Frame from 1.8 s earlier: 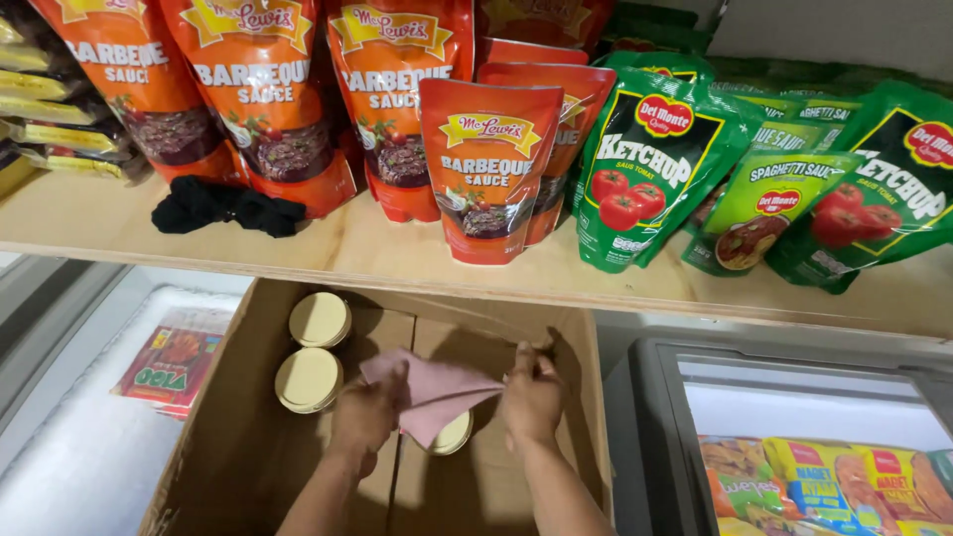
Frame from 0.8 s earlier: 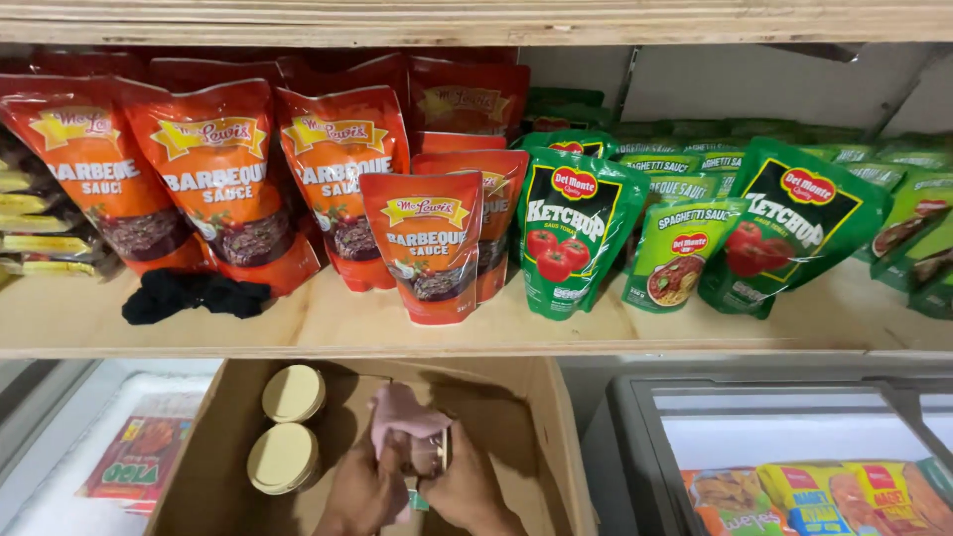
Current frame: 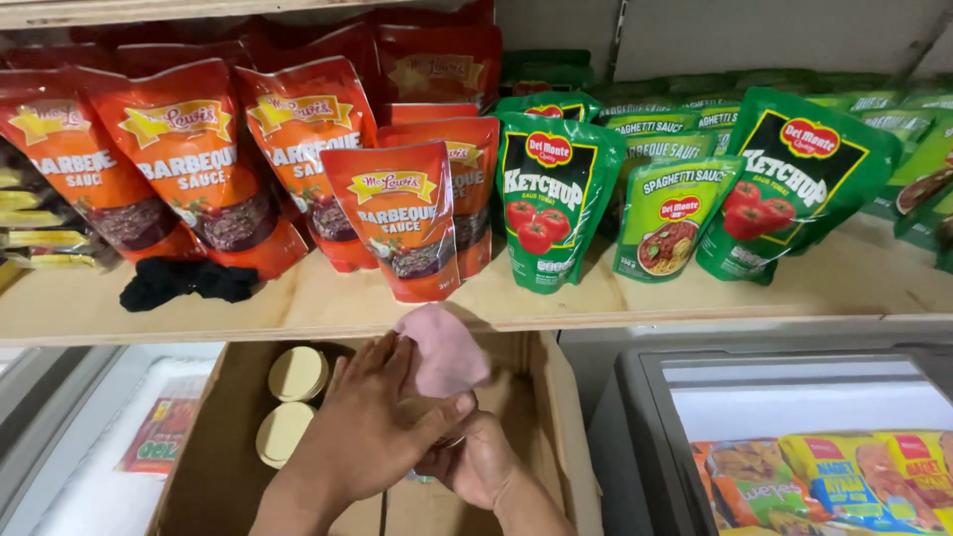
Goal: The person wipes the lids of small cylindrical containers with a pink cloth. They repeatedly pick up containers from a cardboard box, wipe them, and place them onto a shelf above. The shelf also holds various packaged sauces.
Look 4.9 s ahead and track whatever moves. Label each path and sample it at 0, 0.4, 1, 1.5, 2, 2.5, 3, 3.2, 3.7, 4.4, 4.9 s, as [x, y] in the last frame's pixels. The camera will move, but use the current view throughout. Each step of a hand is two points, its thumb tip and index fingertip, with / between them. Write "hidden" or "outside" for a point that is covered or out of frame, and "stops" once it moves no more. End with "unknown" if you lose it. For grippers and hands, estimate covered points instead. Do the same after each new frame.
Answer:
pink cloth: [442, 351] [422, 340] [468, 435] [473, 414] [469, 335] [481, 371] [459, 308] [461, 338] [404, 322] [582, 75] outside
small chocolate glaze tub with cream lid: [447, 435] [438, 406] [459, 356] [468, 380] [478, 405] [474, 420] [467, 391] [469, 396] [451, 381] [834, 13] outside
left hand: [451, 409]/[401, 344] [423, 348]/[414, 326] [455, 371]/[438, 326] [475, 310]/[428, 219] [489, 362]/[473, 309] [489, 362]/[481, 300] [467, 305]/[455, 317] [478, 337]/[467, 319] [400, 306]/[403, 331] outside outside
right hand: [438, 416]/[409, 410] [460, 381]/[415, 383] [490, 373]/[441, 361] [513, 371]/[455, 344] [509, 375]/[444, 358] [513, 378]/[455, 365] [425, 398]/[459, 343] [432, 404]/[456, 346] [489, 390]/[444, 371] [759, 144]/outside outside

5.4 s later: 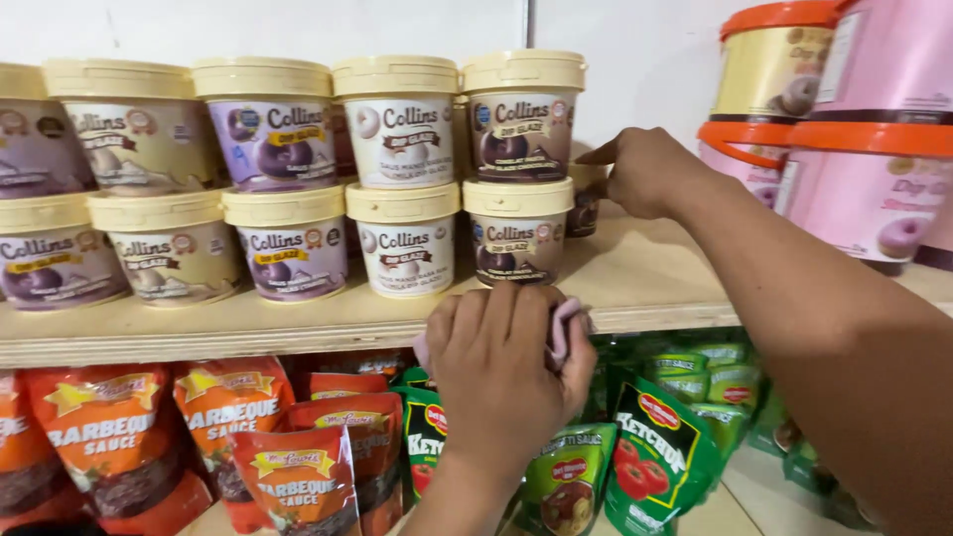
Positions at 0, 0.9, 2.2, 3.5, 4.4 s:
pink cloth: [560, 328] [439, 499] outside outside outside
left hand: [578, 313]/[552, 309] [402, 443]/[445, 481] outside outside outside
right hand: [592, 194]/[581, 168] outside/[484, 404] outside outside outside

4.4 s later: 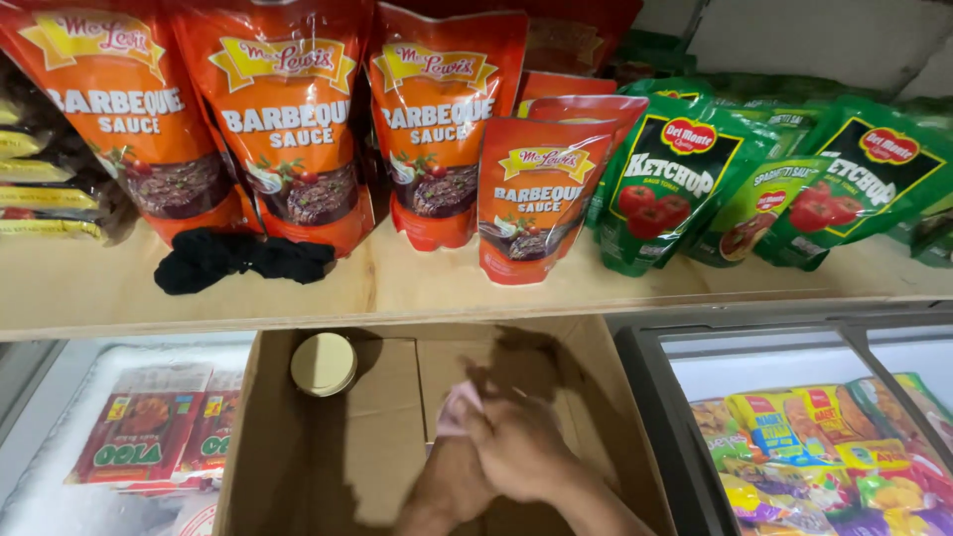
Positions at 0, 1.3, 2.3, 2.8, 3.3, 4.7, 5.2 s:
pink cloth: [459, 409] [685, 450] [899, 232] outside outside [506, 395] [500, 414]
small chocolate glaze tub with cream lid: hidden [693, 384] outside outside outside hidden hidden
small chocolate glaze tub with cream lid: [323, 363] [323, 363] [323, 363] hidden hidden [413, 379] hidden
left hand: [517, 473]/[504, 429] [732, 385]/[687, 356] outside outside outside [444, 402]/[390, 347] [475, 388]/[474, 396]
right hand: [467, 398]/[469, 390] [711, 433]/[684, 438] outside outside unknown

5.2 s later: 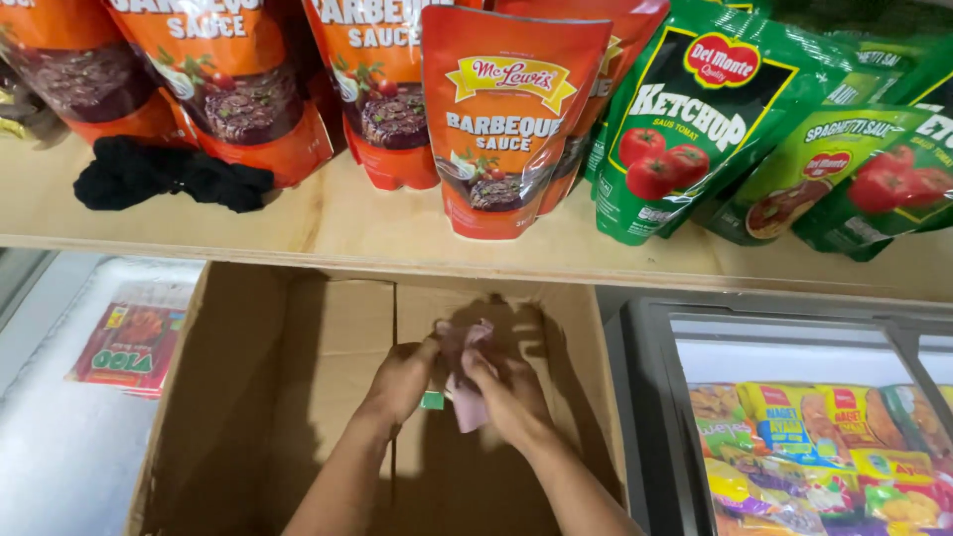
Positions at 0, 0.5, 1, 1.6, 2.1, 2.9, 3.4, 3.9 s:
pink cloth: [468, 380] [468, 385] [468, 382] [439, 364] [431, 374] [542, 418] [849, 351] [852, 388]
small chocolate glaze tub with cream lid: hidden hidden hidden hidden hidden [595, 371] [727, 446] [931, 531]
left hand: [444, 349]/[445, 356] [457, 338]/[479, 337] [430, 343]/[425, 363] [412, 402]/[382, 368] [464, 397]/[445, 336] [571, 444]/[496, 295] [751, 475]/[631, 326] outside/[844, 414]
right hand: [468, 368]/[475, 351] [487, 361]/[472, 356] [516, 333]/[515, 326] [442, 391]/[450, 340] [441, 393]/[438, 337] [552, 444]/[536, 384] [902, 397]/[900, 300] [836, 441]/[830, 410]

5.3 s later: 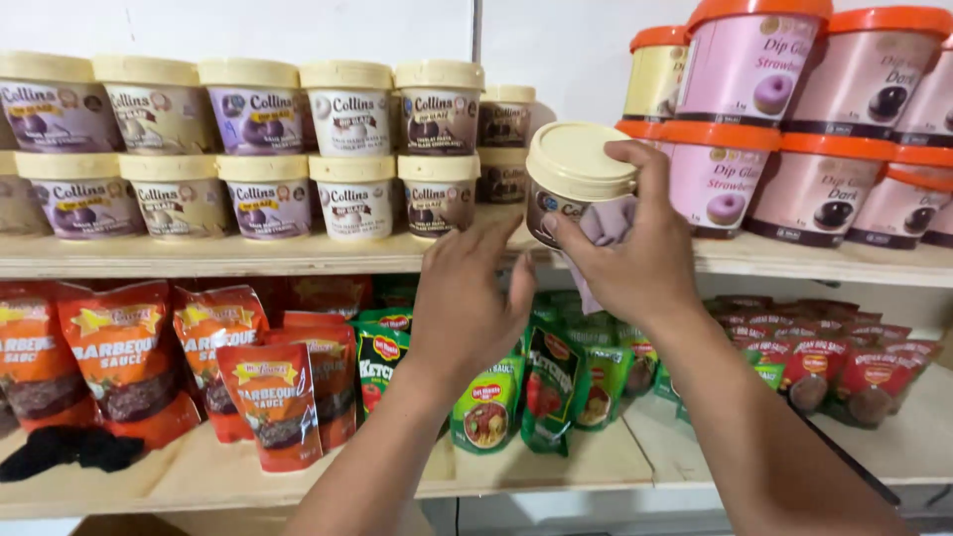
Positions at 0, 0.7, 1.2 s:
pink cloth: [599, 238] [535, 212] [542, 230]
small chocolate glaze tub with cream lid: [576, 179] [506, 177] [504, 176]
left hand: [532, 265]/[520, 218] [527, 276]/[507, 230] [521, 276]/[504, 234]
right hand: [553, 222]/[612, 153] [507, 196]/[541, 134] [508, 199]/[546, 141]

